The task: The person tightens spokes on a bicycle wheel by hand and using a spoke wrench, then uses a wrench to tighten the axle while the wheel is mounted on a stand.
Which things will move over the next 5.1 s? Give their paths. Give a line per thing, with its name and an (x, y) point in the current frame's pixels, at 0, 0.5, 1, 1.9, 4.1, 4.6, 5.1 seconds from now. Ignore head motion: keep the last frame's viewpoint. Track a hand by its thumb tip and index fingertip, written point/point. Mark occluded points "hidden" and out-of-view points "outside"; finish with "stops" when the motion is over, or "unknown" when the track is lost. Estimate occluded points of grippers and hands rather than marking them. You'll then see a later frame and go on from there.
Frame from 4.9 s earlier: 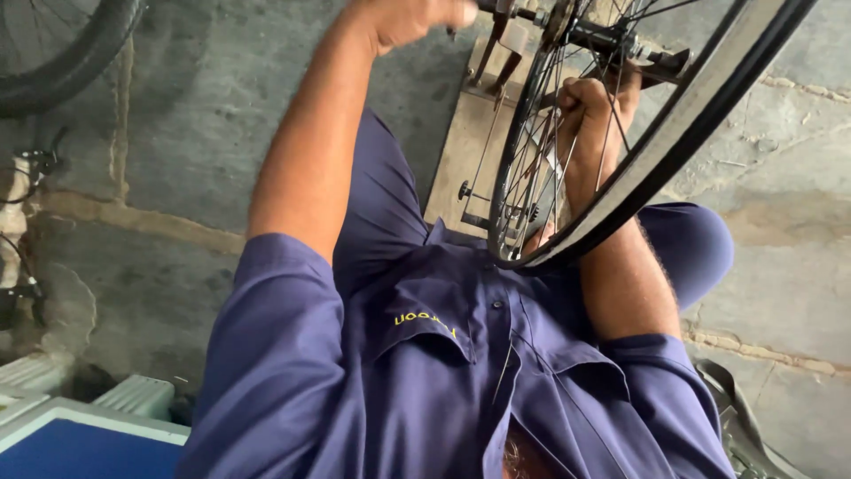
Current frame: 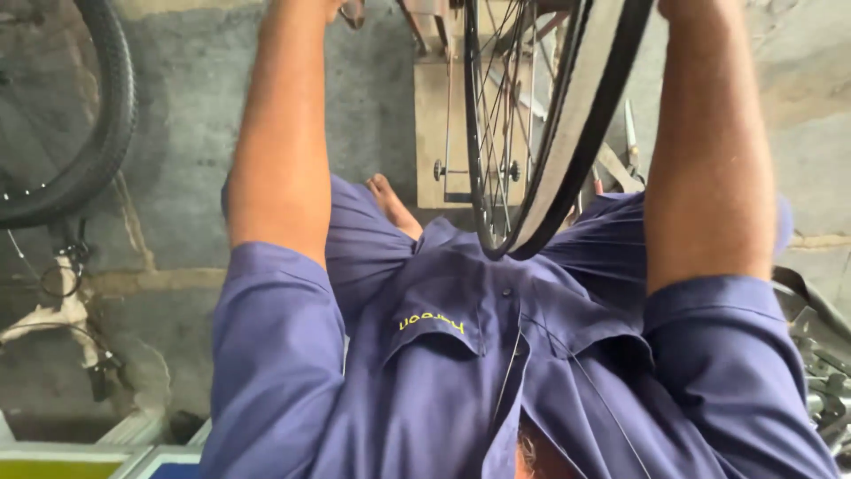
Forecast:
black spoked bicycle wheel: (545, 106) (545, 106) (557, 56) (565, 56) (554, 163) (563, 163) (577, 152)

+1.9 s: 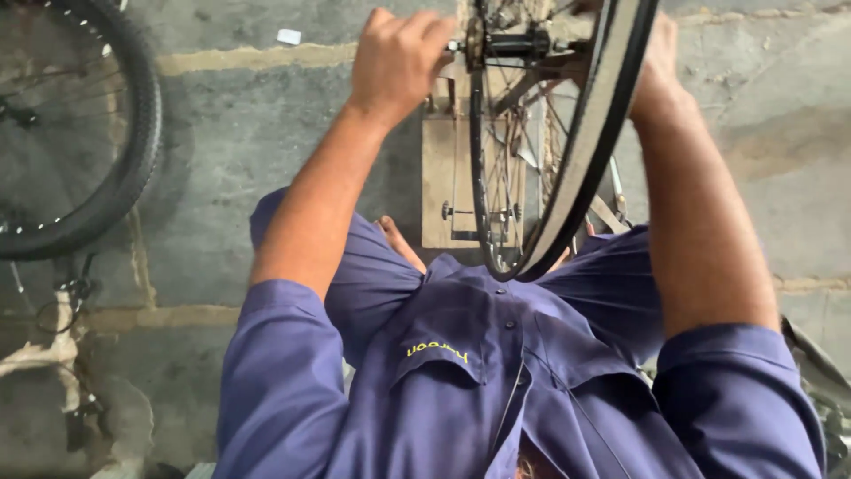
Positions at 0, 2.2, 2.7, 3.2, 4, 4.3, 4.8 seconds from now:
black spoked bicycle wheel: (552, 113) (546, 207) (555, 207) (565, 197) (567, 206) (572, 202) (566, 185)
left hand: (452, 43)/(452, 10) (454, 154)/(442, 153) (463, 157)/(458, 157) (500, 217)/(518, 203) (486, 253)/(485, 237) (494, 272)/(489, 249) (468, 181)/(466, 174)
right hand: (561, 78)/(583, 37) (524, 178)/(525, 180) (523, 202)/(521, 187) (533, 171)/(543, 165) (515, 186)/(526, 181) (521, 177)/(530, 179) (528, 234)/(529, 219)

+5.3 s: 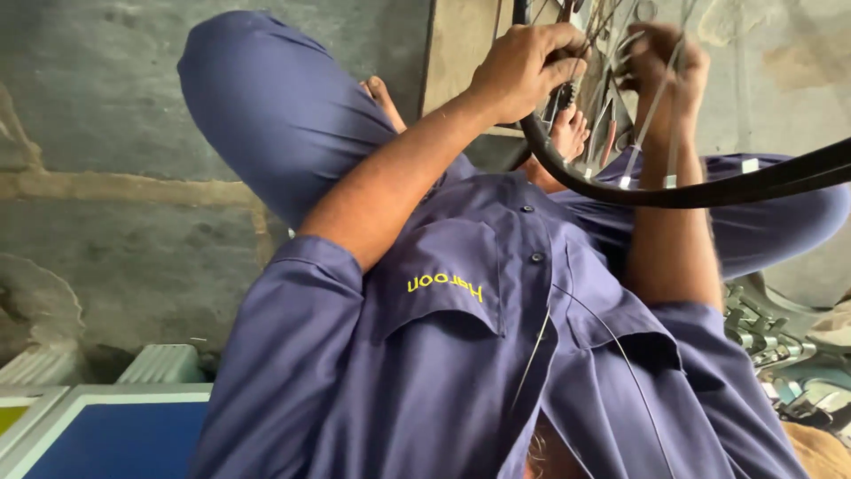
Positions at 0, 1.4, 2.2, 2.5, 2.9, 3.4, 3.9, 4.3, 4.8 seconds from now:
black spoked bicycle wheel: (665, 93) (669, 53) (679, 25) (686, 24) (668, 62) (648, 87) (645, 91) (667, 21) outside
round metal spoke wrench: hidden (550, 120) (562, 127) (562, 125) (588, 139) (558, 126) (534, 116) (554, 141) hidden
left hand: (584, 68)/(580, 55) (569, 129)/(559, 94) (580, 145)/(571, 115) (593, 135)/(571, 108) (591, 163)/(607, 148) (553, 84)/(546, 79) (552, 135)/(560, 106) (552, 138)/(571, 130) (533, 136)/(527, 124)
right hand: (632, 58)/(628, 40) (545, 152)/(557, 138) (561, 170)/(567, 160) (566, 173)/(570, 162) (590, 174)/(605, 170) (581, 172)/(597, 178) (577, 177)/(595, 183) (565, 185)/(589, 166) (538, 194)/(557, 155)

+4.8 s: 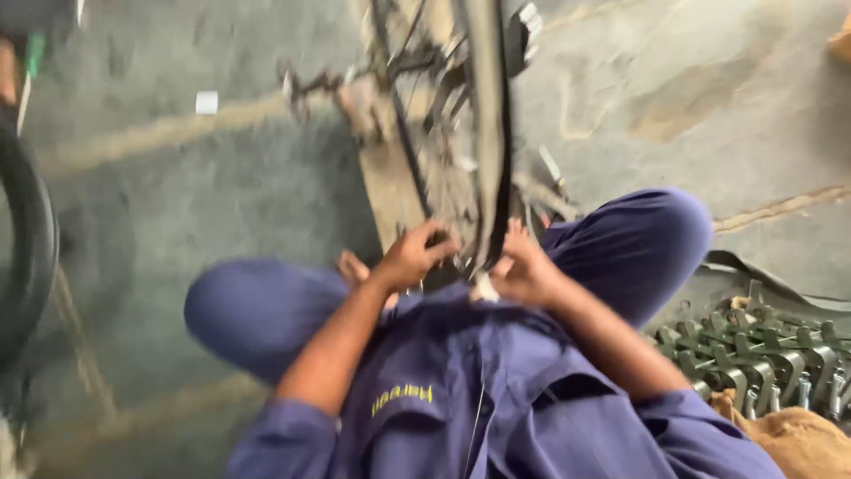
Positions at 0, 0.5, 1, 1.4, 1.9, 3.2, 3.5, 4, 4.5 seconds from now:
black spoked bicycle wheel: (455, 113) (517, 193) (455, 159) (455, 159) (541, 168) (520, 165) (519, 166) (518, 163) (515, 146)
round metal spoke wrench: hidden hidden hidden hidden (496, 196) (466, 198) (455, 200) (453, 200) (457, 193)
left hand: (458, 245)/(455, 237) (366, 178)/(371, 192) (334, 173)/(333, 168) (342, 171)/(339, 167) (462, 160)/(458, 149) (463, 162)/(458, 153) (462, 162)/(458, 154) (460, 177)/(461, 174) (473, 189)/(453, 179)
right hand: (479, 286)/(475, 254) (497, 210)/(502, 198) (449, 283)/(434, 282) (460, 280)/(454, 281) (509, 200)/(507, 195) (467, 190)/(462, 189) (464, 199)/(459, 185) (453, 202)/(465, 188) (453, 227)/(458, 214)

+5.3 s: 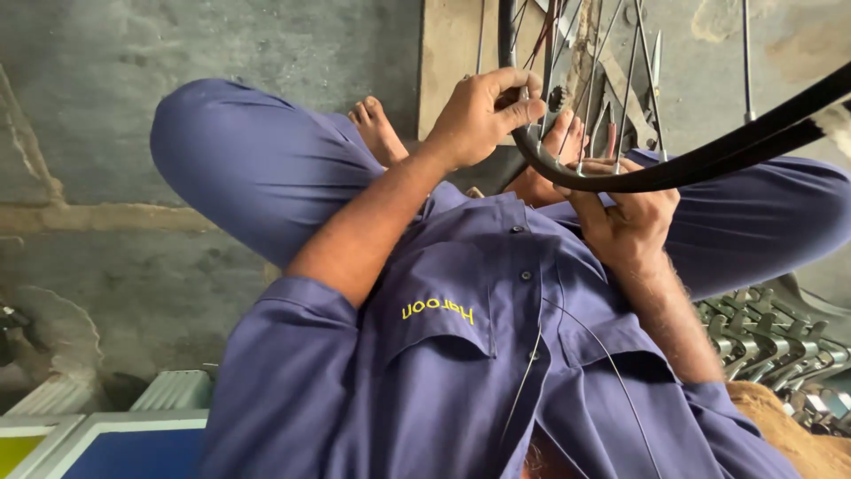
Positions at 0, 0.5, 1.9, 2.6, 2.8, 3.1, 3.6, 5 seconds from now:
black spoked bicycle wheel: (658, 80) (642, 82) (644, 88) (643, 86) (637, 86) (631, 93) (674, 40) outside
round metal spoke wrench: (527, 104) (541, 120) (536, 125) (522, 125) (562, 85) (521, 121) hidden hidden
left hand: (541, 109)/(534, 93) (547, 131)/(562, 107) (564, 65)/(537, 28) (558, 58)/(531, 14) (561, 64)/(530, 22) (562, 84)/(541, 8) (555, 84)/(538, 33) (517, 71)/(502, 28)
right hand: (570, 175)/(572, 170) (583, 180)/(609, 167) (535, 125)/(530, 106) (511, 135)/(536, 114) (572, 91)/(581, 66) (516, 114)/(511, 100) (542, 146)/(536, 120) (470, 120)/(477, 94)

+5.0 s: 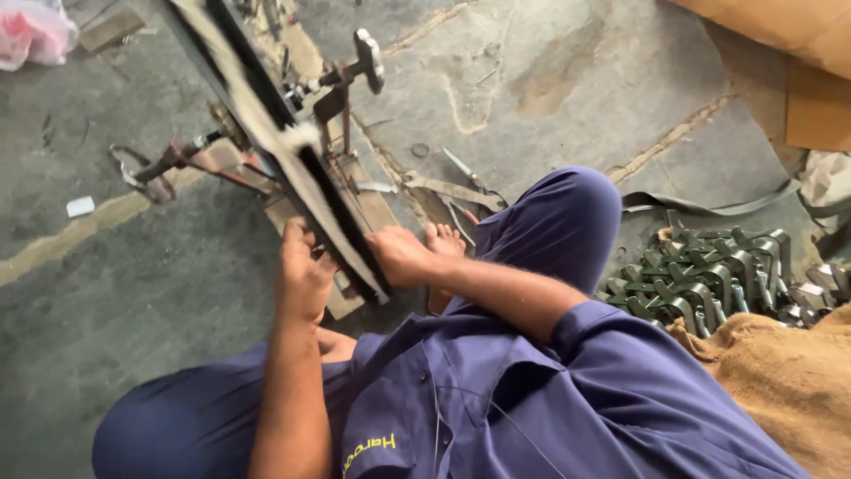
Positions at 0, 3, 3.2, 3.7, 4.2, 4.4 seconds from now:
black spoked bicycle wheel: (273, 133) (422, 188) (421, 195) (391, 147) (402, 157) (402, 195)
round metal spoke wrench: hidden (375, 237) (376, 241) (392, 219) (405, 200) (409, 195)
left hand: (343, 242)/(326, 222) (334, 201)/(333, 201) (364, 213)/(354, 209) (366, 216)/(356, 210) (365, 217)/(325, 186) (365, 229)/(326, 193)
right hand: (363, 271)/(358, 251) (367, 236)/(361, 226) (377, 243)/(367, 231) (370, 266)/(374, 242) (384, 230)/(375, 214) (401, 207)/(400, 188)

